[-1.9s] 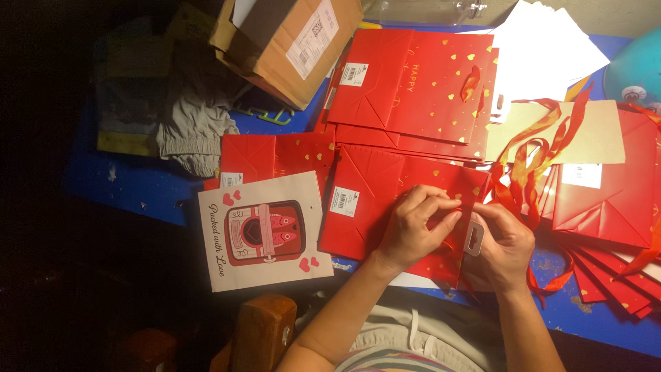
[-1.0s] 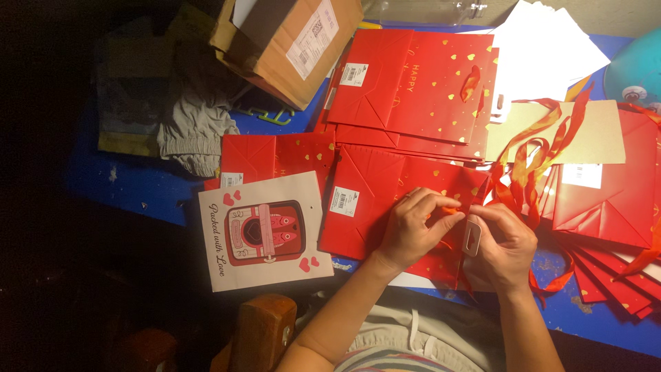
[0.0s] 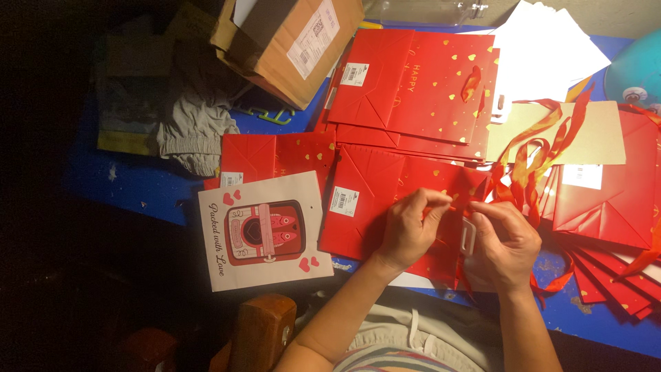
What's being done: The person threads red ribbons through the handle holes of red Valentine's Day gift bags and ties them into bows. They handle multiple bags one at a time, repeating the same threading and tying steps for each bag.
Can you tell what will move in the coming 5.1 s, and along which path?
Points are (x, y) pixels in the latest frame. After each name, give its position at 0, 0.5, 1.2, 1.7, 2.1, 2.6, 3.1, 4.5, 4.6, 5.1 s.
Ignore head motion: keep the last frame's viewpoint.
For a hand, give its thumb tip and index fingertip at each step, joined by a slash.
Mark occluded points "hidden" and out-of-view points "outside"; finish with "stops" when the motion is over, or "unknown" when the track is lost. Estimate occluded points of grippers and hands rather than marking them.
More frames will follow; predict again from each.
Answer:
red satin ribbon: (436, 211) (439, 217) (442, 211) (447, 212) (444, 208) (436, 210) (439, 210) (423, 211) (405, 205) (399, 202)
left hand: (447, 204)/(442, 199) (460, 217)/(456, 198) (456, 216)/(450, 194) (448, 204)/(440, 203) (455, 212)/(451, 198) (448, 205)/(441, 201) (455, 211)/(454, 199) (446, 218)/(450, 202) (463, 257)/(463, 227) (450, 240)/(442, 234)

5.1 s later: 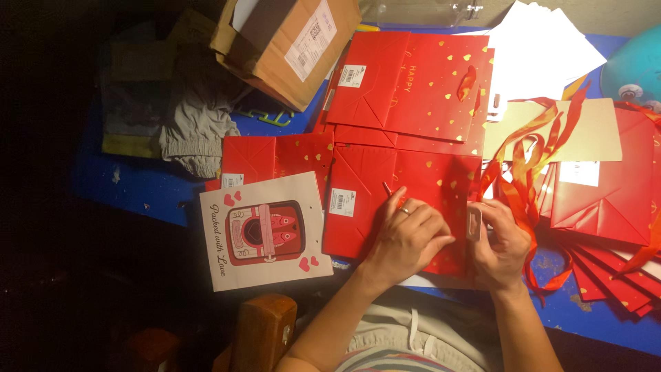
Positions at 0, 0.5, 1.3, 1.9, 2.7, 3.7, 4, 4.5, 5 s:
red Valentine's gift bag with gold hearts: (401, 210) (398, 195) stops
red satin ribbon: (399, 203) (428, 220) (454, 228) (459, 229) (465, 219) (481, 191) (492, 198) (508, 185) (509, 186)
left hand: (450, 239)/(443, 234) (448, 220)/(438, 221) (453, 220)/(437, 215) (454, 222)/(439, 222) (454, 222)/(441, 222) (453, 224)/(438, 225) stops
right hand: (476, 216)/(474, 207) (461, 227)/(463, 210) (459, 218)/(462, 213) (464, 220)/(466, 205) (476, 213)/(479, 207) (457, 224)/(458, 211) (485, 213)/(492, 212) (453, 225)/(458, 212) (460, 222)/(467, 206)

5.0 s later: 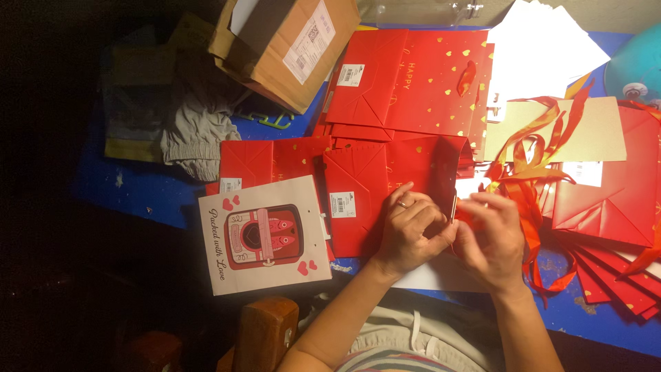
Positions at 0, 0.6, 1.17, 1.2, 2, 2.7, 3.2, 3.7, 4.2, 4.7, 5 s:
red Valentine's gift bag with gold hearts: (396, 197) (395, 197) (395, 197) (395, 197) (399, 196) (397, 196) (399, 197) (398, 197) (402, 197) (412, 209) (419, 221)
red satin ribbon: (511, 186) (512, 182) (514, 183) (514, 184) (514, 183) (516, 184) (514, 185) (505, 189) (503, 208) (563, 213) (563, 213)
left hand: (452, 223)/(437, 227) (453, 224)/(438, 226) (456, 225)/(440, 225) (456, 224)/(440, 225) (455, 223)/(456, 214) (452, 223)/(444, 223) (461, 224)/(453, 219) (457, 222)/(445, 217) (442, 219)/(430, 200) (466, 248)/(462, 242) (494, 292)/(497, 274)
right hand: (462, 223)/(469, 206) (457, 225)/(465, 206) (462, 221)/(467, 211) (461, 222)/(466, 212) (471, 214)/(479, 209) (465, 215)/(470, 211) (481, 214)/(489, 212) (496, 221)/(509, 219) (520, 218)/(542, 200) (479, 214)/(497, 178) (504, 221)/(501, 211)

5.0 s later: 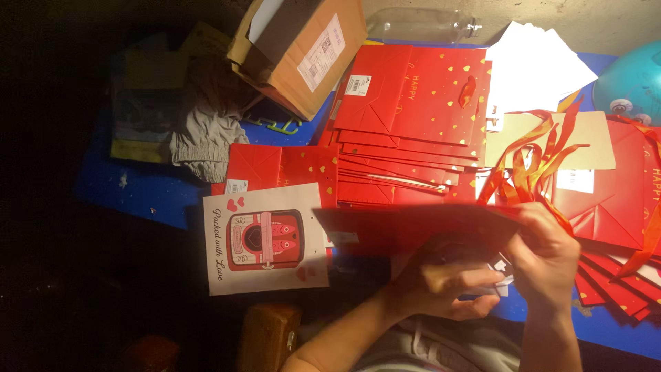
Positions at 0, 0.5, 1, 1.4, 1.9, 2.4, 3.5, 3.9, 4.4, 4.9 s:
red Valentine's gift bag with gold hearts: (418, 227) (409, 197) (411, 188) (408, 191) (407, 192) (405, 191) (401, 193) stops
red satin ribbon: hidden (472, 200) (462, 192) (451, 195) (448, 197) (445, 199) (439, 200) (429, 201) stops
left hand: (492, 298)/(495, 279) (477, 345)/(471, 336) (468, 201)/(457, 174) (465, 192)/(453, 191) (459, 204)/(450, 202) (450, 199)/(445, 197) (446, 199)/(443, 191) (425, 185)/(426, 184) (443, 198)/(445, 181) (433, 187)/(429, 173)
right hand: (501, 228)/(498, 219) (493, 236)/(480, 229) (495, 204)/(516, 164) (493, 195)/(491, 171) (484, 220)/(475, 192) (471, 208)/(470, 207) (465, 213)/(464, 204) (467, 203)/(468, 198) (466, 209)/(466, 199) (459, 213)/(466, 201)

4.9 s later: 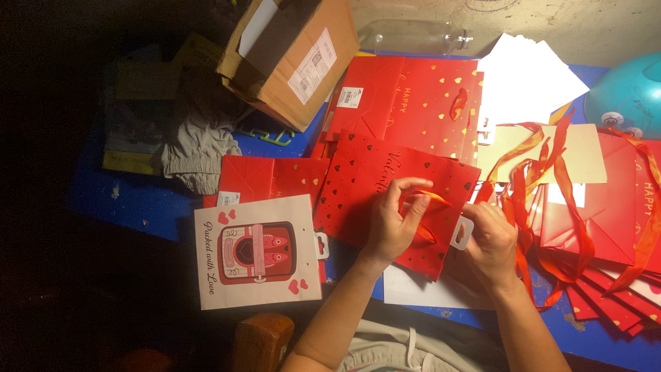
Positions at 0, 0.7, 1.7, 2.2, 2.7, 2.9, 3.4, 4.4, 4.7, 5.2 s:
red satin ribbon: (423, 208) (421, 212) (424, 217) (417, 210) (419, 219) (421, 221) (424, 224) (427, 221) (406, 207) (413, 157)
left hand: (428, 196)/(424, 182) (428, 196)/(423, 191) (447, 209)/(444, 195) (435, 199)/(428, 184) (443, 207)/(439, 193) (444, 208)/(442, 199) (445, 210)/(443, 196) (446, 209)/(443, 204) (416, 193)/(414, 186) (439, 239)/(431, 235)
right hand: (454, 221)/(461, 210) (456, 217)/(456, 206) (460, 218)/(460, 204) (462, 217)/(459, 204) (462, 218)/(459, 204) (461, 218)/(460, 204) (460, 216)/(461, 204) (454, 217)/(458, 202) (459, 216)/(465, 190) (467, 216)/(459, 197)

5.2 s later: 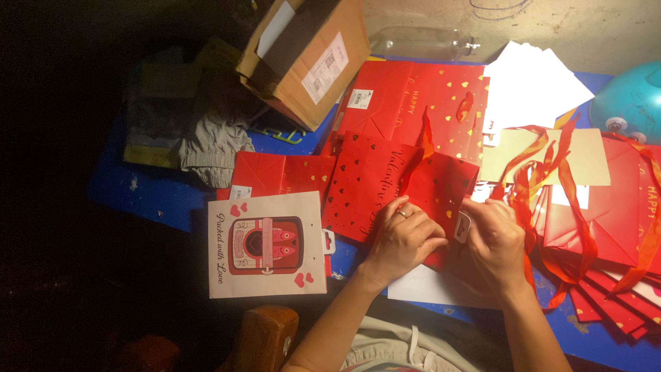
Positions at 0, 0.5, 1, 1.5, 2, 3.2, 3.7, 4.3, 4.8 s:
red satin ribbon: (419, 160) (427, 165) (433, 170) (416, 168) (403, 184) (421, 209) (437, 225) (457, 235) (487, 220)
left hand: (444, 241)/(436, 237) (455, 252)/(436, 233) (445, 240)/(435, 236) stops
right hand: (472, 219)/(464, 201) (454, 253)/(457, 233) (448, 246)/(451, 234) (465, 239)/(469, 235) (450, 243)/(452, 236) (482, 241)/(490, 236) (448, 244)/(452, 238) stops

